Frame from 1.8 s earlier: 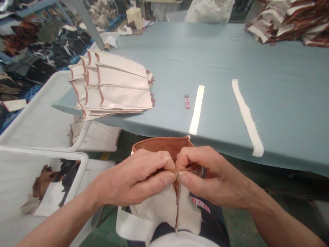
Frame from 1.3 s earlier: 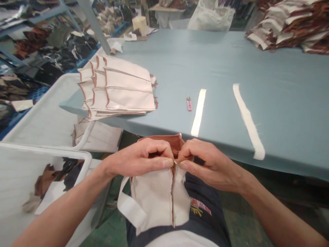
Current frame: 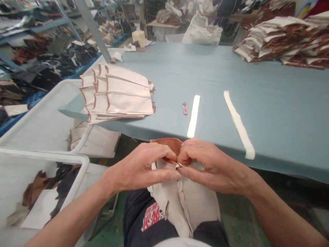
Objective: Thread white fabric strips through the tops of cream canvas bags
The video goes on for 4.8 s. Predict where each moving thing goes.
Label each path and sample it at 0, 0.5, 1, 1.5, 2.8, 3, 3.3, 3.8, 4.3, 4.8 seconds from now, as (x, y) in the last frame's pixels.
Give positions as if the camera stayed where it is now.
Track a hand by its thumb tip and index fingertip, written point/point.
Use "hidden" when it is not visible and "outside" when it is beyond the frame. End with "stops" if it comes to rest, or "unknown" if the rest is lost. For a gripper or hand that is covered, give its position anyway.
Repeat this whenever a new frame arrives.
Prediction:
cream canvas bag with brown lining: (180, 193) (176, 190) (181, 185) (179, 184) (183, 184) (172, 182) (171, 180) (170, 185) (173, 181) (169, 184)
left hand: (178, 172)/(174, 168) (169, 164)/(171, 169) (172, 157)/(169, 169) (171, 162)/(174, 166) (183, 160)/(166, 169) (166, 152)/(148, 167) (148, 157)/(151, 158) (172, 163)/(168, 169) (169, 154)/(165, 163) (171, 155)/(161, 162)
right hand: (179, 167)/(186, 173) (180, 164)/(183, 170) (181, 160)/(186, 165) (178, 161)/(185, 165) (182, 158)/(189, 166) (182, 156)/(190, 157) (179, 163)/(187, 168) (176, 162)/(183, 167) (175, 154)/(185, 160) (179, 152)/(184, 163)

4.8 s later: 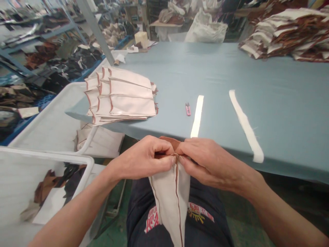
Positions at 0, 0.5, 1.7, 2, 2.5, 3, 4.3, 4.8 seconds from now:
cream canvas bag with brown lining: (171, 189) (167, 163) (175, 167) (187, 171) (182, 166) (184, 166) hidden (190, 149)
left hand: (173, 160)/(163, 167) (166, 143)/(167, 158) (170, 145)/(173, 150) (175, 145)/(177, 156) (186, 140)/(184, 149) (194, 141)/(193, 146) unknown
right hand: (182, 157)/(187, 167) (172, 149)/(174, 148) (178, 159)/(177, 160) (195, 146)/(196, 145) (196, 135)/(196, 139) (200, 129)/(198, 133) unknown

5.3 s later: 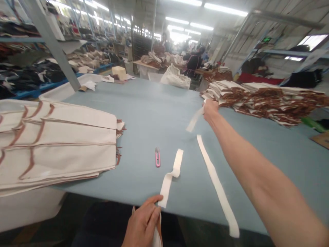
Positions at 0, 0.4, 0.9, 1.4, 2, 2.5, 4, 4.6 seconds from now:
cream canvas bag with brown lining: (157, 232) outside outside hidden hidden outside hidden outside
thin white fabric strip: (196, 119) (208, 133) (170, 220) outside outside outside outside outside
straight cream fabric strip: (173, 175) (172, 175) (169, 190) stops
left hand: (156, 208)/(158, 224) (156, 215)/(155, 235) outside outside outside outside outside unknown
right hand: (202, 94)/(203, 94) (211, 108)/(206, 111) (158, 159)/(172, 180) outside outside outside outside outside

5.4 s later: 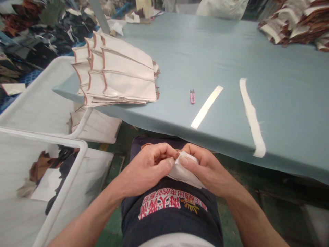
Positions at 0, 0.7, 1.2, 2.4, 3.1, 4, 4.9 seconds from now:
cream canvas bag with brown lining: (180, 173) (184, 177) (180, 178) (179, 180) (177, 177) (175, 182) (183, 176)
thin white fabric strip: (185, 158) (186, 158) (185, 161) (190, 162) (202, 173) (184, 177) (203, 161)
left hand: (174, 163)/(178, 167) (171, 160)/(178, 165) (169, 158)/(171, 160) (174, 169)/(180, 174) (174, 164)/(183, 170) (178, 164)/(167, 178) (182, 156)/(178, 174)
right hand: (177, 156)/(185, 166) (177, 156)/(185, 165) (176, 158)/(181, 167) (179, 161)/(181, 164) (190, 169)/(196, 175) (185, 176)/(187, 182) (193, 158)/(198, 167)

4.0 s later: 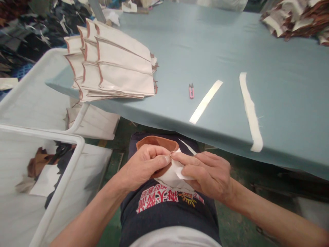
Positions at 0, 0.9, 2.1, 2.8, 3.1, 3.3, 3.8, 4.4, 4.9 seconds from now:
cream canvas bag with brown lining: (171, 176) (180, 169) (169, 170) (168, 170) (170, 170) (169, 169) (167, 167) stops
thin white fabric strip: (181, 170) (200, 154) (181, 152) (179, 153) (178, 154) (177, 153) (180, 154) (176, 154) (176, 155)
left hand: (175, 158)/(164, 171) (179, 150)/(175, 167) (171, 149)/(158, 166) (171, 153)/(161, 169) (169, 154)/(170, 166) (166, 154)/(171, 165) (165, 151)/(172, 160) stops
right hand: (182, 169)/(183, 175) (190, 152)/(195, 161) (173, 148)/(179, 157) (171, 152)/(177, 156) (170, 154)/(176, 158) (170, 152)/(174, 156) (174, 152)/(180, 160) (170, 150)/(174, 158) (170, 150)/(174, 158)

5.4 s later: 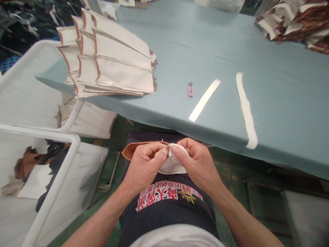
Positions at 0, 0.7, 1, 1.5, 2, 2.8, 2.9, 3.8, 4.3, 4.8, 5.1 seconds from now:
cream canvas bag with brown lining: (169, 165) (171, 165) (170, 167) (173, 172) (171, 185) (165, 176) (166, 175) (171, 173) (173, 176) stops
thin white fabric strip: (176, 153) (177, 149) (173, 160) (177, 165) (174, 173) (172, 173) (172, 172) (177, 167) (179, 172) stops
left hand: (168, 148)/(173, 162) (171, 151)/(172, 156) (165, 156)/(170, 160) (167, 157)/(168, 163) (163, 160)/(161, 166) (157, 161)/(161, 161) (156, 161)/(162, 160) (163, 153)/(164, 159) (162, 157)/(169, 165) (163, 158)/(171, 163) (165, 159)/(170, 166)
right hand: (171, 146)/(176, 155) (169, 147)/(174, 153) (167, 151)/(174, 160) (170, 152)/(174, 160) (177, 143)/(177, 144) (167, 159)/(174, 167) (167, 159)/(174, 166) (169, 155)/(175, 160) (170, 159)/(176, 163) (167, 159)/(177, 162) (167, 159)/(180, 162)

